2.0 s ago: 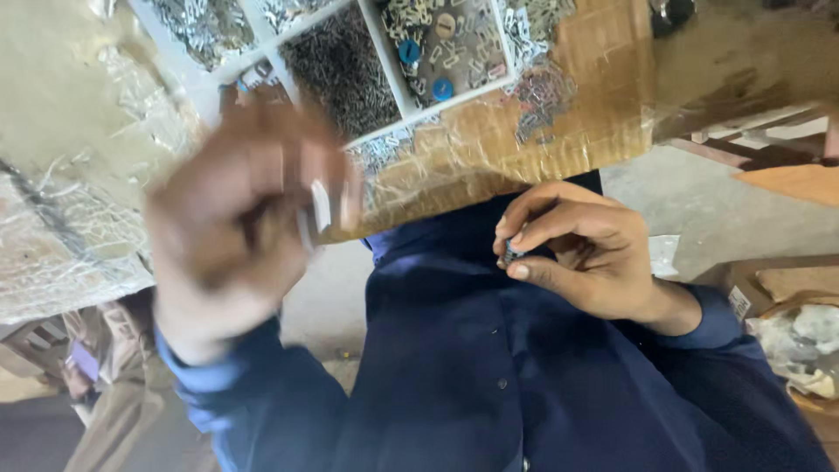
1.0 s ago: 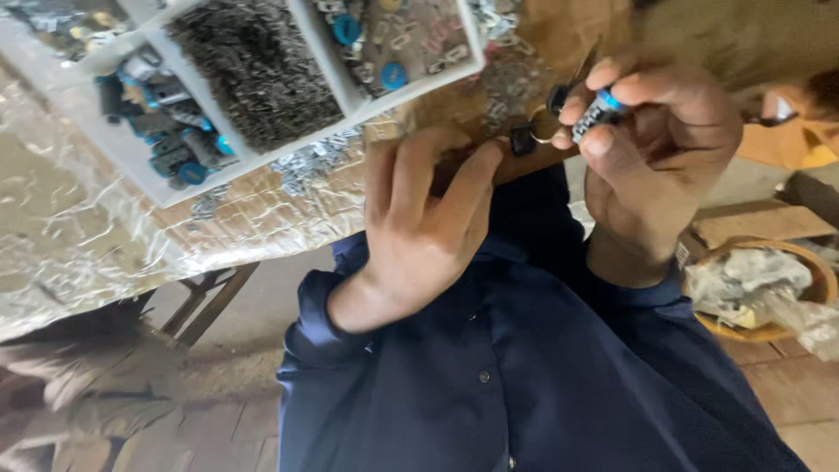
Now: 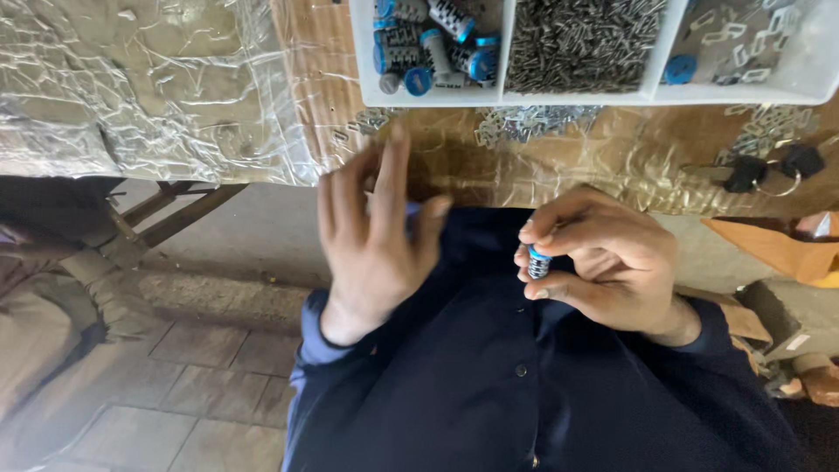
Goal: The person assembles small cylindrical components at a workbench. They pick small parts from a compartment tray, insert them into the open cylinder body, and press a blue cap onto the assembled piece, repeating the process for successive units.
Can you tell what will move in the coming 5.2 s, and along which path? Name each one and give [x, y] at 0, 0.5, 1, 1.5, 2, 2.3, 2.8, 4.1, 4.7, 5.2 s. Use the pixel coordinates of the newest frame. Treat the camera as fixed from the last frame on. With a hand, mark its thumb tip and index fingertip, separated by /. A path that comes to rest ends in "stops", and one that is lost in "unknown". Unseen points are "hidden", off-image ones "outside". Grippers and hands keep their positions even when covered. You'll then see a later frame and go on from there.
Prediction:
grey lock cylinder with blue cap: [539, 262] [538, 263] [556, 248] [536, 289] [605, 270] [597, 271] [575, 254] [585, 256] [672, 287] [619, 260]
left hand: [444, 194]/[396, 132] [450, 216]/[452, 200] [527, 249]/[531, 248] [532, 297]/[511, 262] [580, 192]/[576, 139] [550, 208]/[552, 158] [558, 259]/[560, 254] [597, 272]/[592, 264] [673, 205]/[681, 134] [507, 204]/[519, 199]
right hand: [531, 286]/[538, 245] [531, 286]/[541, 243] [552, 271]/[564, 226] [539, 309]/[536, 269] [604, 295]/[616, 247] [597, 294]/[607, 253] [571, 280]/[584, 237] [588, 286]/[592, 237] [661, 310]/[683, 273] [609, 289]/[635, 239]

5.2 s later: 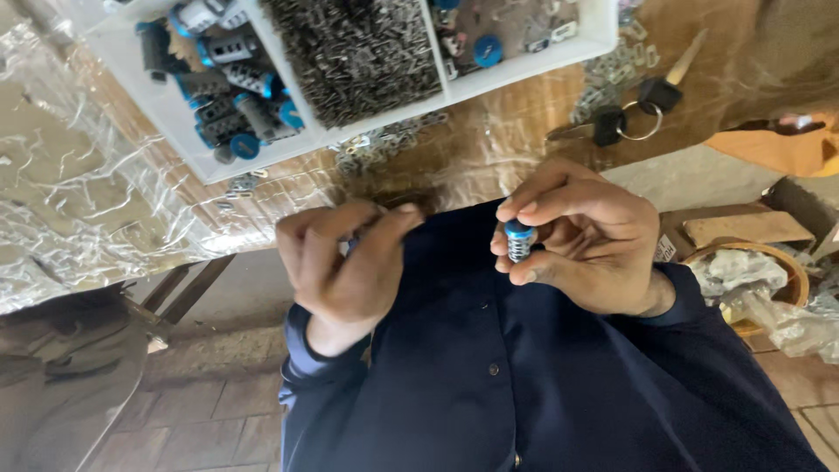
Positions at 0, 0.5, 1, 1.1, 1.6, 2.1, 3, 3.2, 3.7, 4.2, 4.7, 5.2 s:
grey lock cylinder with blue cap: [519, 240] [474, 241] [476, 264] [489, 246] [500, 258] [498, 259] [497, 245] [481, 249] [526, 251] [470, 251] [492, 277] [688, 188]
left hand: [403, 213]/[401, 210] [455, 260]/[449, 260] [449, 260]/[425, 238] [430, 199]/[397, 164] [450, 204]/[402, 155] [442, 213]/[448, 182] [495, 255]/[487, 256] [480, 279]/[473, 269] [432, 199]/[440, 178] [458, 271]/[446, 271] [498, 299]/[502, 293] [576, 154]/[602, 110]
right hand: [521, 269]/[525, 217] [482, 264]/[478, 219] [485, 289]/[476, 246] [489, 276]/[486, 226] [502, 281]/[503, 237] [501, 284]/[503, 242] [499, 276]/[499, 227] [490, 274]/[480, 231] [524, 279]/[530, 229] [474, 288]/[469, 236] [508, 315]/[496, 267] [705, 206]/[693, 173]

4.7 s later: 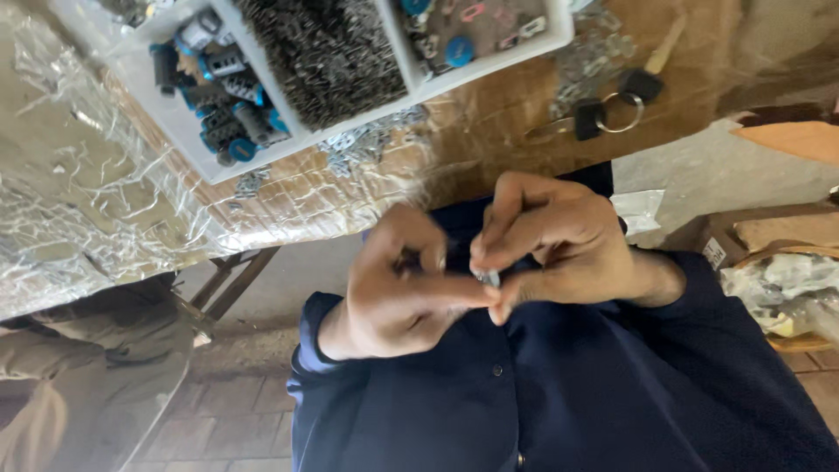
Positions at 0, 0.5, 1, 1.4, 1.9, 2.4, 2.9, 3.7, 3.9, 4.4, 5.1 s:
grey lock cylinder with blue cap: [486, 274] [686, 181] [446, 267] [445, 300] hidden hidden hidden hidden hidden hidden hidden
pair of black-headed keys on a ring: [616, 106] [619, 102] [417, 302] [438, 336] hidden hidden hidden hidden hidden hidden hidden
grey lock cylinder with blue cap: hidden hidden hidden hidden hidden hidden outside [355, 44] [353, 53] [337, 34] [353, 21]
left hand: [490, 295]/[489, 289] [563, 149]/[583, 103] [415, 293]/[406, 289] [431, 326]/[425, 323] [198, 74]/[186, 55] [205, 60]/[206, 50] [339, 41]/[315, 11] [325, 67]/[306, 40] [328, 46]/[305, 26] [353, 75]/[313, 37] [345, 70]/[310, 51]
right hand: [503, 312]/[489, 264] [703, 199]/[692, 165] [467, 251]/[446, 246] [451, 300]/[443, 282] [403, 31]/outside [347, 27]/[322, 1] outside [378, 53]/outside [381, 62]/outside [366, 61]/outside [385, 51]/outside

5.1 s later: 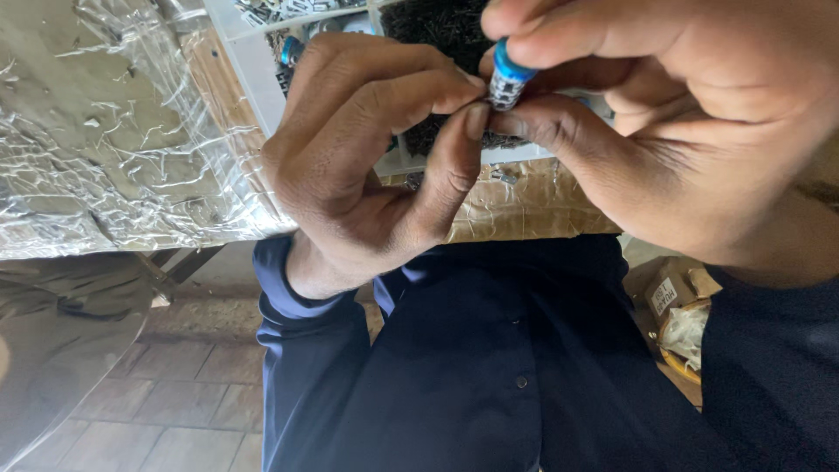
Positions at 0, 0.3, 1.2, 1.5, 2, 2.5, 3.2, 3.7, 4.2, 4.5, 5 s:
grey lock cylinder with blue cap: [509, 76] [495, 88] [494, 94] [526, 44] [521, 55] [517, 88] [530, 42] [521, 83] [538, 50] [658, 111] [572, 305]
left hand: [486, 119]/[460, 95] [502, 110]/[466, 81] [497, 135]/[469, 101] [491, 79]/[464, 57] [488, 72]/[475, 49] [490, 130]/[470, 89] [487, 69]/[474, 46] [490, 123]/[468, 87] [483, 61]/[469, 40] [475, 102]/[476, 95] unknown
right hand: [522, 107]/[536, 42] [528, 94]/[519, 52] [518, 106]/[509, 83] [541, 90]/[559, 30] [533, 98]/[548, 19] [523, 121]/[543, 48] [542, 93]/[575, 69] [518, 119]/[542, 40] [532, 91]/[552, 30] [670, 188]/[710, 145] [572, 321]/[594, 305]

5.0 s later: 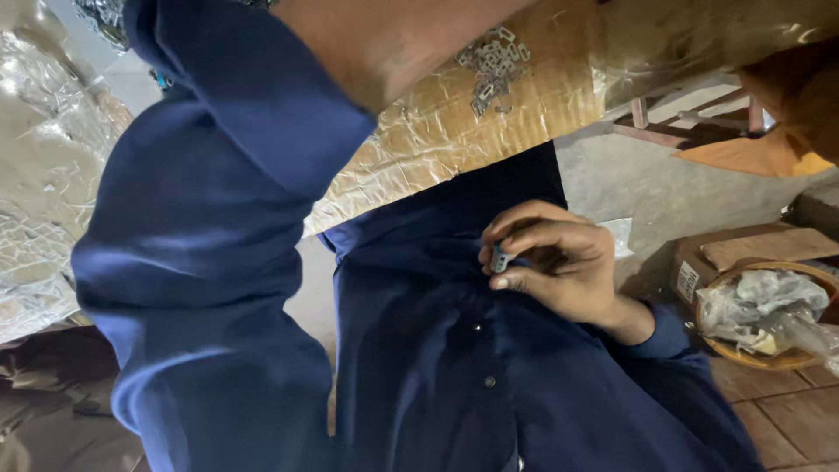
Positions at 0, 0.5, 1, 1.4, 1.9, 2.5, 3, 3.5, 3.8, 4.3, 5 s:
grey lock cylinder with blue cap: [501, 257] [569, 171] [605, 101] [492, 224] [459, 252] [431, 224] [458, 229] [405, 238] [390, 252] [397, 261] [397, 257]
right hand: [509, 274]/[516, 249] [566, 196]/[594, 150] [589, 138]/[638, 72] [506, 256]/[504, 205] [468, 271]/[462, 229] [435, 254]/[423, 217] [464, 251]/[455, 211] [417, 262]/[406, 218] [402, 278]/[388, 248] [409, 279]/[390, 241] [410, 278]/[391, 239]

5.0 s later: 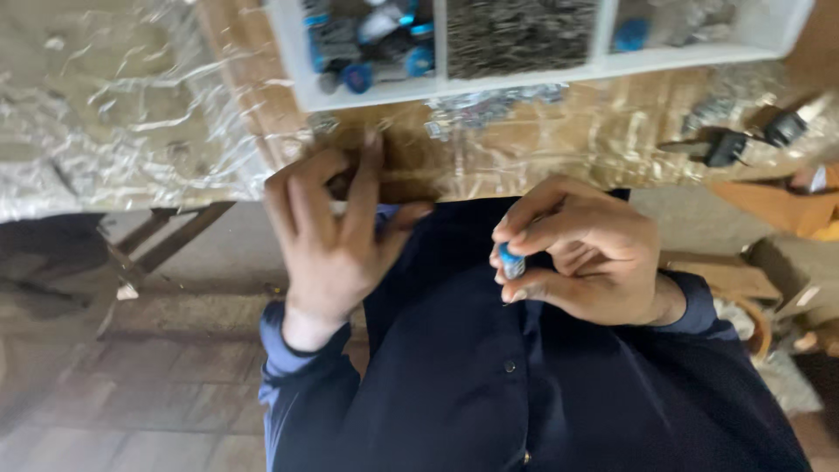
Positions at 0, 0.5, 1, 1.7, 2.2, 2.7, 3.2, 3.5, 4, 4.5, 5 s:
grey lock cylinder with blue cap: [511, 260] [548, 254] [494, 280] [500, 252] [546, 238] [518, 285] [569, 256] [545, 247] [546, 246] [661, 257] [579, 253]
left hand: [410, 206]/[376, 155] [485, 257]/[491, 258] [494, 286]/[494, 275] [419, 203]/[396, 165] [521, 251]/[522, 251] [523, 282]/[523, 244] [504, 221]/[520, 205] [527, 268]/[524, 263] [543, 269]/[535, 257] [600, 214]/[627, 183] [575, 270]/[580, 263]
right hand: [515, 284]/[516, 241] [548, 280]/[554, 235] [506, 297]/[499, 252] [504, 279]/[500, 233] [543, 268]/[556, 219] [527, 303]/[524, 259] [564, 282]/[580, 237] [544, 272]/[553, 229] [541, 279]/[557, 233] [645, 284]/[669, 240] [581, 286]/[596, 229]

